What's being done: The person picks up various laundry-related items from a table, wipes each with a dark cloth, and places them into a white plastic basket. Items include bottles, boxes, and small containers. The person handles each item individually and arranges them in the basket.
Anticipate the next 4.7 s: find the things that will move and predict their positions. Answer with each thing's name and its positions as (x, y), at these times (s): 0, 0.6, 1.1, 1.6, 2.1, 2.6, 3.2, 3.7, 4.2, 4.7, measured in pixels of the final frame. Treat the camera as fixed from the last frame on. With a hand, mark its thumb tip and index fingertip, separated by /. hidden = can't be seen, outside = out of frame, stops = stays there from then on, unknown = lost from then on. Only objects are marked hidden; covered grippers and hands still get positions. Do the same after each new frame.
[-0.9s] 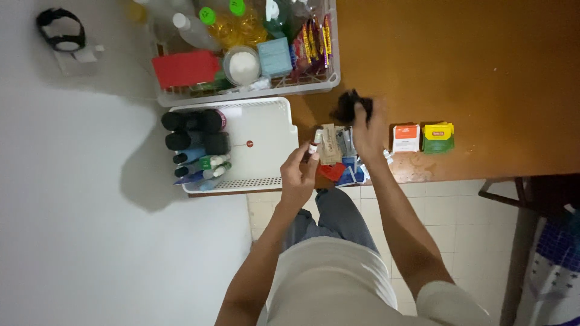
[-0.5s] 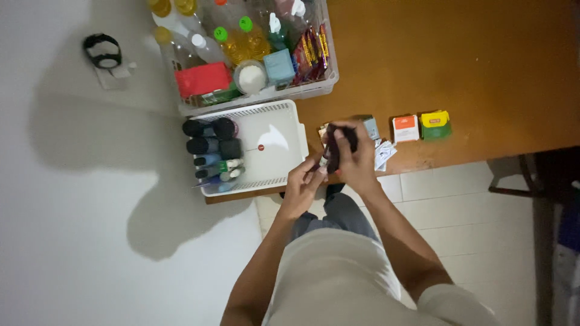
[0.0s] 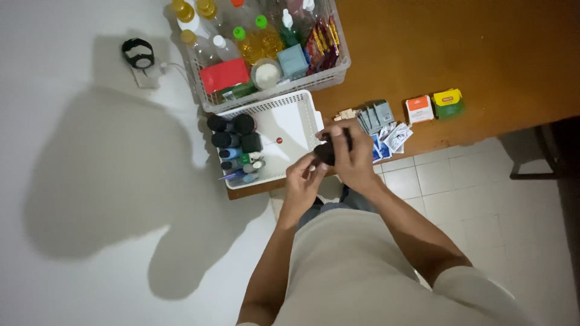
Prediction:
small bottle with dark cap: (320, 154) (331, 133) (320, 147) (339, 142) (382, 129) (340, 131) (286, 169) (273, 164) (271, 163) (266, 165)
dark cloth: (333, 148) (335, 153) (347, 150) (358, 147) (384, 133) (373, 86) (377, 77) stops
left hand: (326, 164)/(327, 154) (312, 157)/(312, 146) (320, 146)/(321, 140) (340, 142)/(336, 135) (394, 126)/(383, 116) (350, 126)/(338, 119) (286, 170)/(273, 164) (274, 189)/(259, 165) (277, 188)/(256, 165) (272, 192)/(252, 167)
right hand: (334, 130)/(330, 129) (324, 148)/(329, 126) (340, 139)/(342, 132) (369, 118)/(365, 122) (392, 102)/(388, 117) (376, 86)/(384, 64) (288, 174)/(278, 163) (268, 169)/(264, 158) (262, 163)/(263, 160) (265, 165)/(264, 151)

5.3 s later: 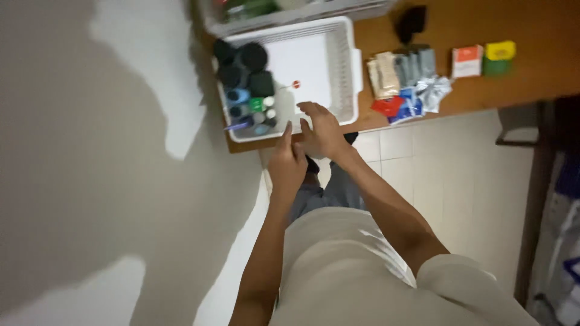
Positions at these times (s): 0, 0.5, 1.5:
left hand: (298, 147)/(288, 122) (428, 115)/(435, 101) (507, 95)/(528, 63)
right hand: (305, 119)/(302, 104) (460, 112)/(462, 103) (539, 67)/(551, 68)

